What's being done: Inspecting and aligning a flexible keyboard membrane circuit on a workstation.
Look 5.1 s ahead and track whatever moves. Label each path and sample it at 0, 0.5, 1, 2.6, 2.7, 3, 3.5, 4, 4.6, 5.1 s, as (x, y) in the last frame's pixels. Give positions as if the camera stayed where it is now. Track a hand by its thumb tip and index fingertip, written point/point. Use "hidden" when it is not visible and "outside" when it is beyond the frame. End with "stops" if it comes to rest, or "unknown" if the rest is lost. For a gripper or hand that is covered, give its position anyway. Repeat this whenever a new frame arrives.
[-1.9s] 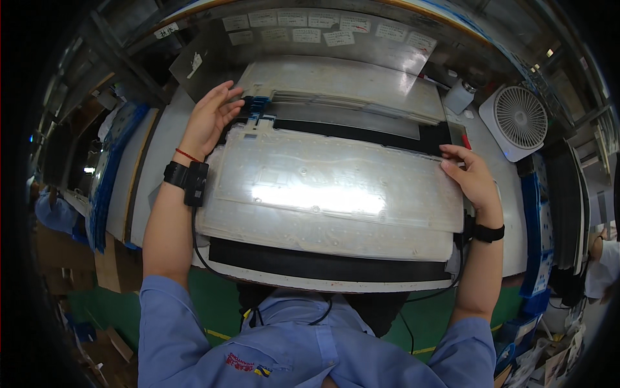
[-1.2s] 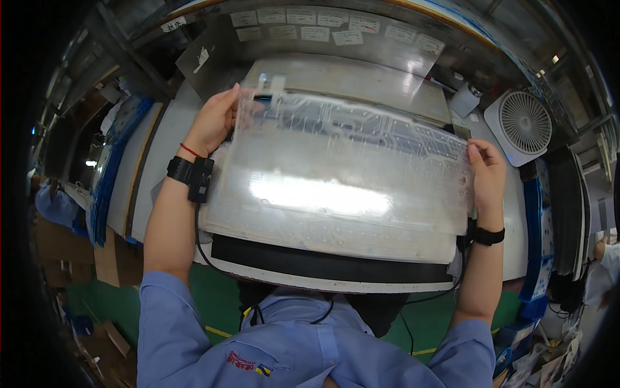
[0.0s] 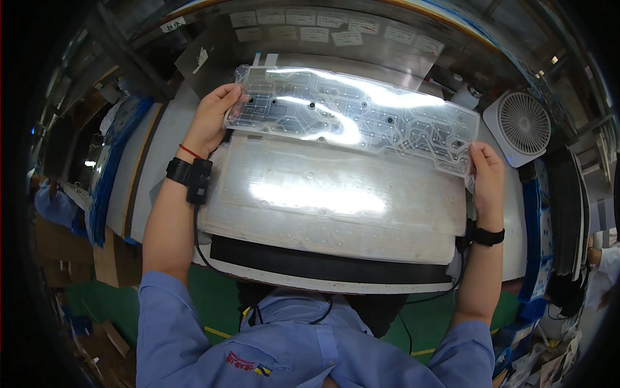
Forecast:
clear keyboard membrane sheet: (354, 113) (359, 115) (367, 115) (353, 81) (353, 81) (353, 81) (353, 81) hidden hidden hidden
clear keyboard membrane sheet: (342, 181) (342, 181) (342, 181) (351, 148) (350, 148) (352, 143) (360, 126) (361, 99) (363, 98) (368, 82)
left hand: (236, 90)/(245, 89) (231, 86)/(241, 89) (235, 87)/(244, 84) (237, 89)/(253, 89) (240, 91)/(256, 90) (251, 100)/(261, 98) (249, 99)/(259, 98) (238, 89)/(249, 89) (239, 90)/(248, 91) (236, 90)/(243, 84)
right hand: (476, 144)/(466, 146) (480, 144)/(471, 148) (483, 145)/(482, 136) (464, 152)/(462, 146) (465, 151)/(463, 145) (467, 150)/(465, 143) (475, 146)/(472, 138) (476, 144)/(470, 140) (479, 144)/(474, 139) (490, 142)/(479, 139)

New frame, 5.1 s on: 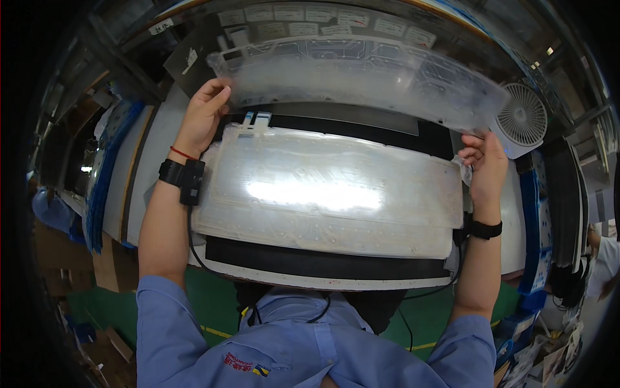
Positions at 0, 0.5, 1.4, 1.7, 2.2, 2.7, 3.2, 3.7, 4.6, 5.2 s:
clear keyboard membrane sheet: (358, 76) (352, 120) (353, 120) (351, 120) (347, 100) (340, 77) (340, 77) (340, 77) hidden hidden
clear keyboard membrane sheet: (337, 176) (337, 176) (337, 176) (337, 176) (337, 176) (335, 176) (335, 173) (339, 160) (348, 105) (354, 93)
left hand: (226, 89)/(232, 83) (228, 87)/(240, 78) (226, 88)/(241, 81) (234, 96)/(249, 89) (226, 89)/(237, 84) (223, 85)/(231, 77) (225, 87)/(236, 86) (226, 87)/(240, 87) (229, 90)/(237, 88) (221, 87)/(232, 86)
right hand: (486, 133)/(475, 130) (474, 137)/(472, 125) (475, 138)/(473, 128) (475, 138)/(472, 128) (477, 136)/(471, 125) (440, 160)/(436, 152) (449, 152)/(447, 146) (455, 146)/(452, 140) (475, 134)/(467, 133) (481, 135)/(472, 136)

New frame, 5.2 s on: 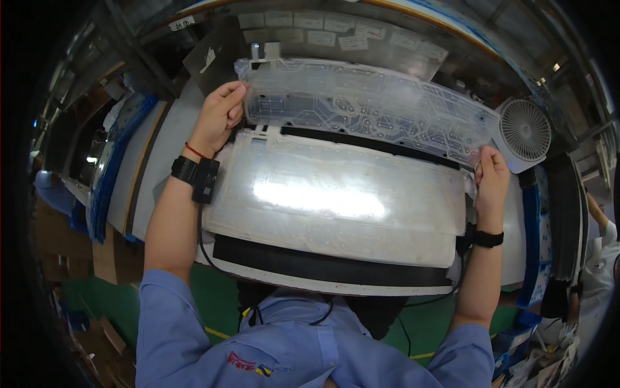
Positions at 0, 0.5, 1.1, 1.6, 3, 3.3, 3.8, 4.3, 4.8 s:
clear keyboard membrane sheet: (368, 105) (368, 118) (355, 87) (355, 87) (355, 87) (355, 87) hidden hidden hidden
clear keyboard membrane sheet: (346, 184) (346, 184) (346, 184) (346, 184) (363, 117) (362, 122) (366, 123) (356, 87) (356, 87)
left hand: (239, 89)/(250, 89) (252, 93)/(259, 88) (239, 86)/(249, 81) (236, 86)/(248, 84) (243, 89)/(252, 93) (231, 82)/(243, 83) (251, 95)/(256, 95) (237, 87)/(247, 82) (238, 89)/(249, 85)
right hand: (487, 150)/(479, 151) (479, 152)/(484, 134) (480, 150)/(478, 138) (454, 166)/(451, 164) (482, 150)/(474, 151) (491, 149)/(483, 146) (478, 152)/(482, 137) (472, 152)/(468, 141) (452, 169)/(449, 163)

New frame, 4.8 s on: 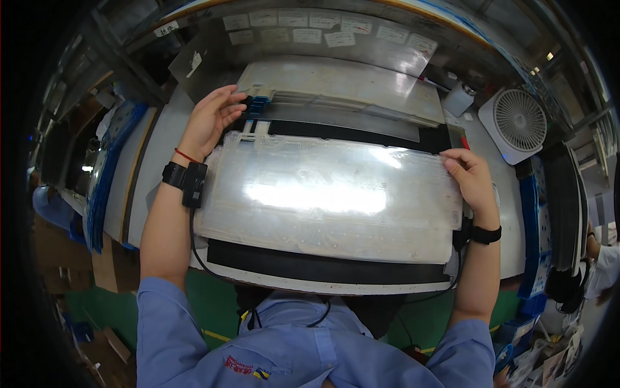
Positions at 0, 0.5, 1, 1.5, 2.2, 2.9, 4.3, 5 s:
clear keyboard membrane sheet: (339, 183) (347, 139) (350, 112) (355, 96) (350, 125) (342, 79) (342, 79) hidden
clear keyboard membrane sheet: hidden hidden (341, 184) (341, 184) (341, 184) (341, 184) (353, 140) (353, 109)
left hand: (225, 91)/(237, 87) (237, 97)/(249, 102) (235, 93)/(243, 93) (223, 89)/(234, 93) (235, 91)/(242, 90) (223, 88)/(234, 83) (246, 105)/(254, 107) (235, 95)/(245, 95)
right hand: (447, 163)/(443, 156) (464, 146)/(461, 142) (473, 143)/(465, 142) (483, 142)/(474, 142) (473, 145)/(472, 131) (473, 144)/(473, 130) (469, 144)/(466, 140) (475, 142)/(469, 142)

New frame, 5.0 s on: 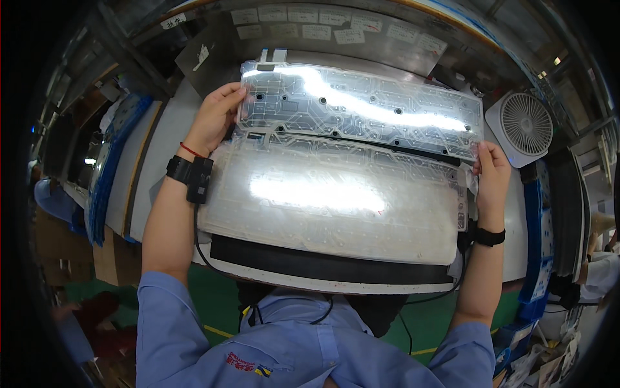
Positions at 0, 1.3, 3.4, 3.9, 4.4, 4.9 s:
clear keyboard membrane sheet: (361, 107) (356, 97) hidden hidden hidden (370, 82)
clear keyboard membrane sheet: (344, 182) (344, 182) (366, 96) (359, 110) (366, 102) (433, 12)
left hand: (242, 89)/(252, 90) (234, 86)/(243, 81) (229, 84)/(240, 85) (232, 82)/(237, 89) (227, 77)/(234, 77) (224, 1)/outside
right hand: (482, 144)/(475, 144) (484, 144)/(482, 132) (491, 144)/(481, 146) (489, 146)/(481, 154) (490, 149)/(484, 160) (506, 151)/(488, 151)

